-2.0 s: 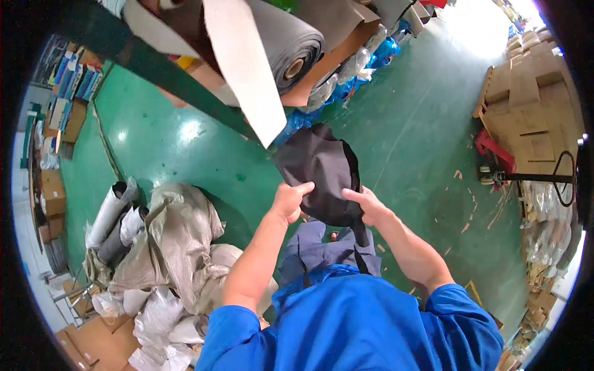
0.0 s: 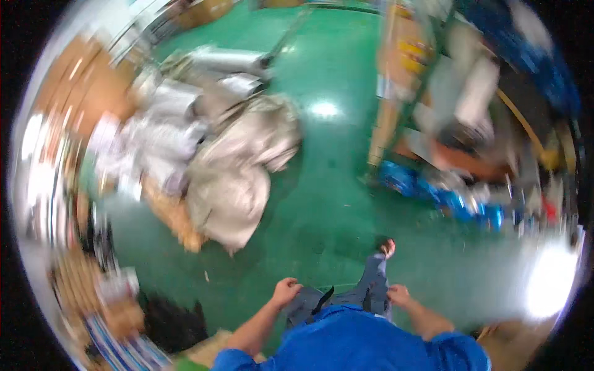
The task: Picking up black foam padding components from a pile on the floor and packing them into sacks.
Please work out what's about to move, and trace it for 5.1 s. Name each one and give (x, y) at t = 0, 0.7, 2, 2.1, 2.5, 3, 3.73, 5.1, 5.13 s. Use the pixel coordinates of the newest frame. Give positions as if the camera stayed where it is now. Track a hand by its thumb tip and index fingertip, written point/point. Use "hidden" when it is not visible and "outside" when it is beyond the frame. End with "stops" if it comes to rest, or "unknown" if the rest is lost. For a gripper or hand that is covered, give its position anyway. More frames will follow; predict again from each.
bundle of black foam pads: hidden hidden hidden hidden hidden (178, 315) (177, 317) (164, 314) (159, 317)
left hand: (302, 285)/(299, 281) (254, 328)/(256, 329) (168, 312)/(176, 317) (170, 308)/(178, 314) (159, 317)/(163, 327) (177, 322)/(179, 331) (180, 323)/(180, 331) (158, 312)/(161, 321) (156, 311)/(159, 321)
right hand: (389, 293)/(390, 290) (252, 245)/(254, 241) (131, 258)/(133, 248) (125, 267)/(127, 258) (147, 302)/(153, 297) (170, 308)/(173, 305) (170, 315)/(174, 313) (158, 308)/(164, 312) unknown

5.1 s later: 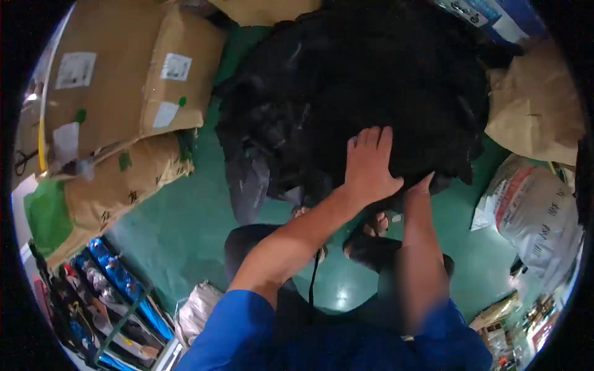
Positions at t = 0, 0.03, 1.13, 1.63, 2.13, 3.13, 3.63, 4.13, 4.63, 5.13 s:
bundle of black foam pads: (399, 134) (399, 141) hidden (66, 211) (71, 194) stops
bundle of black foam pads: hidden hidden hidden hidden hidden hidden (297, 73) (297, 84) (329, 106) (242, 203)

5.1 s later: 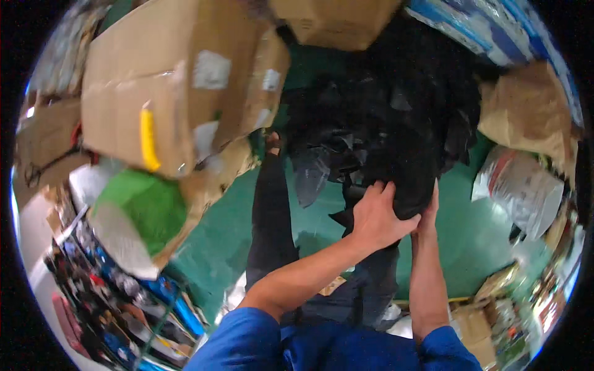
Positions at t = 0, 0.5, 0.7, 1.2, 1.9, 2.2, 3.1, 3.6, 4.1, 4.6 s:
bundle of black foam pads: (399, 172) (158, 187) (108, 234) (178, 234) (179, 201) (180, 191) stops
left hand: (412, 216)/(394, 184) (168, 336)/(129, 299) (121, 298)/(104, 277) (153, 253)/(160, 246) (163, 218)/(165, 210) (135, 217)/(122, 210) (442, 232)/(443, 194) (460, 150)/(454, 125) (458, 127)/(442, 106) (459, 127)/(442, 111)
right hand: (439, 179)/(416, 164) (179, 231)/(181, 180) (75, 278)/(74, 237) (130, 243)/(152, 237) (136, 235)/(143, 216) (238, 221)/(248, 198) (476, 213)/(466, 214) (470, 158)/(464, 159) (470, 143)/(457, 136) (468, 137)/(456, 131)

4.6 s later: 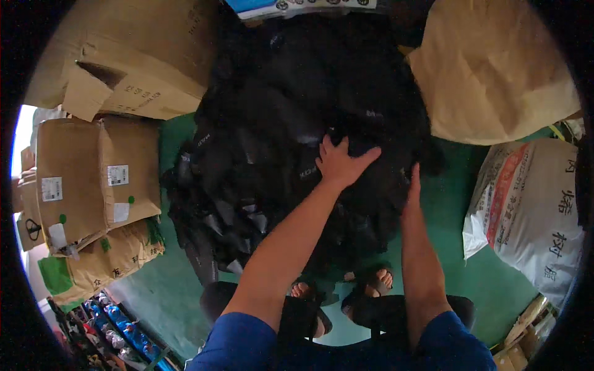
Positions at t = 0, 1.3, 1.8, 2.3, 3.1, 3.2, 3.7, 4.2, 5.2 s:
brown paper sack with green and white rim: (97, 264) (97, 264) (97, 264) (97, 264) (97, 264) (97, 264) (97, 264) (97, 264) (105, 281)
bundle of black foam pads: (376, 153) (378, 172) (378, 177) (414, 254) hidden hidden (59, 272) (81, 279) (59, 287)
left hand: (375, 153)/(341, 137) (374, 182)/(347, 159) (389, 202)/(355, 178) unknown
right hand: (412, 163)/(390, 160) (374, 181)/(371, 169) (374, 199)/(371, 183) (401, 289)/(387, 263) (33, 247)/(35, 230) (36, 248)/(38, 233) (43, 286)/(44, 272) (76, 280)/(76, 271) (58, 278)/(57, 271)

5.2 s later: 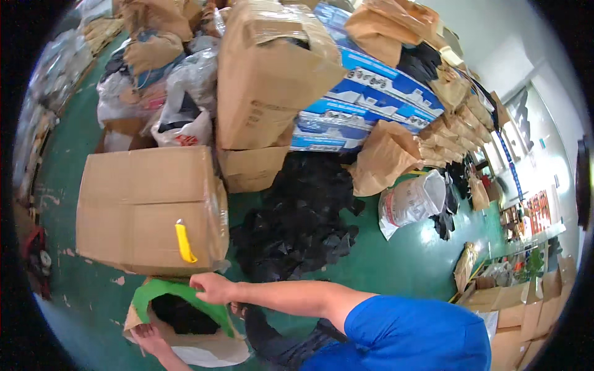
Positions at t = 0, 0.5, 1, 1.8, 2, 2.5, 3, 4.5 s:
brown paper sack with green and white rim: (186, 322) (174, 310) stops
left hand: (129, 332)/(133, 325) (267, 280)/(253, 277) (340, 261)/(327, 258) (377, 278)/(362, 284) (365, 271)/(350, 276) (339, 240)/(325, 244) (315, 180)/(298, 181) (332, 177)/(317, 181)
right hand: (200, 294)/(196, 288) (394, 267)/(395, 266) (396, 277)/(394, 274) (415, 233)/(413, 226) (395, 217)/(395, 211) (347, 172)/(349, 173) (330, 160)/(327, 161) (335, 168)/(328, 171)

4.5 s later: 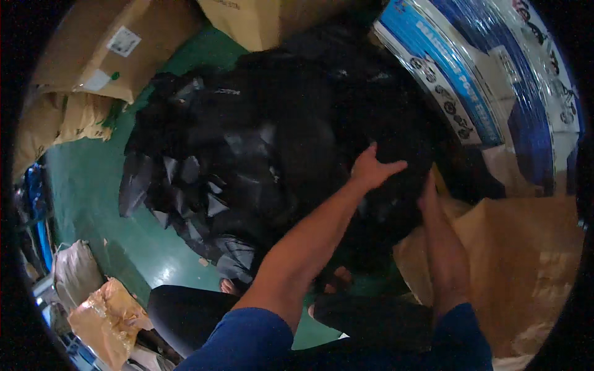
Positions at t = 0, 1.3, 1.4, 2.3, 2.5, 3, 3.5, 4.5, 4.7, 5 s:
brown paper sack with green and white rim: (60, 122) (60, 122) (60, 122) (60, 122) (60, 122) (60, 122) (60, 122) (48, 115) stops

